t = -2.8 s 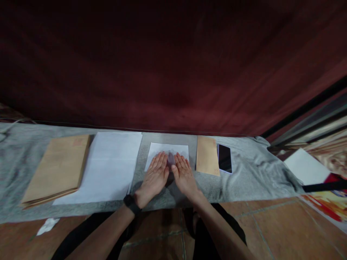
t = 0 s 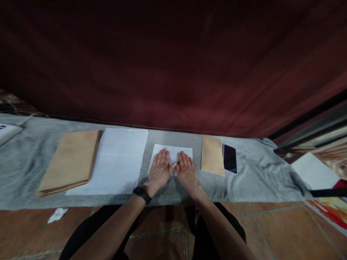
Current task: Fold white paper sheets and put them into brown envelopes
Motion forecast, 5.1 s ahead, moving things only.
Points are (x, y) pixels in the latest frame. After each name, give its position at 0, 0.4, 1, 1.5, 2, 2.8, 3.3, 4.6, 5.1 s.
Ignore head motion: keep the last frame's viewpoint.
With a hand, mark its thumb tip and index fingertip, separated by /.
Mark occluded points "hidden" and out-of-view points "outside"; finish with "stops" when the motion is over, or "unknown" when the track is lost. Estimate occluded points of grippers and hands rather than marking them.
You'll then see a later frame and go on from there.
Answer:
left hand: (174, 164)/(168, 153) (166, 159)/(163, 150) (171, 159)/(172, 149) (166, 157)/(160, 147) (167, 158)/(159, 148) (174, 162)/(172, 150) (176, 164)/(172, 153) (169, 157)/(168, 148) (162, 159)/(157, 149)
right hand: (178, 165)/(179, 155) (185, 158)/(188, 152) (175, 157)/(175, 150) (181, 158)/(186, 149) (178, 162)/(181, 152) (176, 166)/(175, 156) (179, 166)/(181, 155) (176, 156)/(182, 148) (182, 160)/(189, 151)

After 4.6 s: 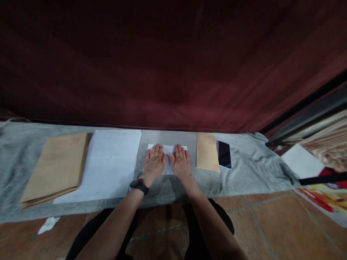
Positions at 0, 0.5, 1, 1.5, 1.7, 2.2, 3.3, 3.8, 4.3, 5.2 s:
left hand: (163, 156)/(162, 148) (156, 160)/(151, 150) (164, 172)/(162, 160) (160, 175)/(152, 160) (168, 188)/(166, 169) (166, 191)/(160, 170) (168, 177)/(169, 165) (167, 163)/(169, 160) (167, 166)/(168, 169) (176, 180)/(171, 165)
right hand: (171, 155)/(176, 147) (177, 159)/(184, 150) (169, 170)/(171, 158) (176, 172)/(181, 159) (168, 185)/(167, 170) (174, 185)/(177, 169) (184, 166)/(184, 166) (188, 155)/(181, 159) (181, 162)/(181, 163) (188, 166)/(185, 164)

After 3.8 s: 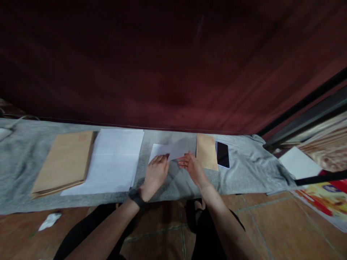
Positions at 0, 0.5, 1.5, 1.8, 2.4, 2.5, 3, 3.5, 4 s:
left hand: (168, 161)/(169, 158) (168, 164)/(169, 166) (176, 177)/(172, 163) (176, 178)/(172, 163) (164, 177)/(168, 162) (164, 177)/(167, 162) (161, 176)/(152, 162) (167, 163)/(169, 152) (163, 156)/(160, 147)
right hand: (188, 153)/(181, 157) (181, 160)/(181, 161) (188, 165)/(185, 163) unknown

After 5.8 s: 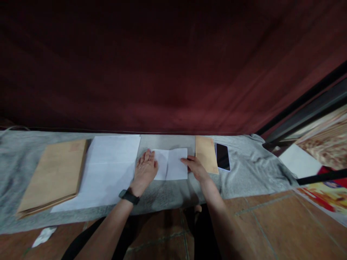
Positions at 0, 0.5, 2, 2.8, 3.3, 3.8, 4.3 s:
folded white paper sheet: (168, 164) (177, 155) (172, 171) (173, 173) (174, 173) (174, 174) (171, 166)
left hand: (155, 162)/(153, 153) (162, 171)/(169, 155) unknown
right hand: (180, 159)/(180, 161) (183, 161)/(184, 155) (184, 175)/(185, 181) (186, 174)/(187, 178) (185, 171)/(189, 168) (186, 172)/(190, 167) (187, 167)/(190, 160)

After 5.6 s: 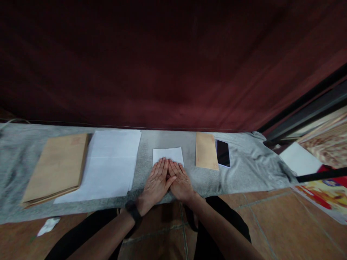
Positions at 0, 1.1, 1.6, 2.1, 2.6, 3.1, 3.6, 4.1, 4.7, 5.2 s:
left hand: (174, 178)/(168, 161) (170, 169)/(173, 156) (165, 164)/(166, 152) (164, 163)/(160, 151) (166, 162)/(161, 151) (164, 162)/(163, 152) (165, 161)/(161, 151) (164, 159)/(158, 150) (165, 162)/(166, 152) (165, 161)/(158, 149)
right hand: (169, 178)/(166, 164) (167, 163)/(167, 153) (169, 162)/(171, 153) (173, 160)/(178, 151) (173, 160)/(178, 150) (169, 161)/(169, 152) (172, 158)/(175, 149) (175, 156)/(178, 148) (168, 158)/(169, 149) (176, 157)/(181, 148)

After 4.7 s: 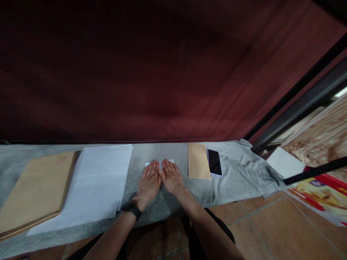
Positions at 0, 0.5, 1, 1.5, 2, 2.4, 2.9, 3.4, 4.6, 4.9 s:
folded white paper sheet: (159, 172) (161, 171) (161, 171) (164, 162) (153, 160) (158, 168) stops
left hand: (157, 176)/(158, 165) (158, 175)/(150, 163) (159, 175)/(150, 163) (164, 173)/(160, 163) (156, 167)/(160, 170) (167, 179)/(170, 180) (169, 188)/(168, 173) (160, 186)/(163, 172) (161, 174)/(164, 162) (159, 173)/(159, 161)
right hand: (161, 172)/(162, 162) (169, 170)/(174, 160) (175, 168)/(174, 166) (174, 159)/(173, 164) (167, 165)/(167, 166) (173, 170)/(172, 171) (175, 169)/(174, 166) (159, 181)/(160, 170) (161, 169)/(162, 161) (163, 171)/(167, 161)

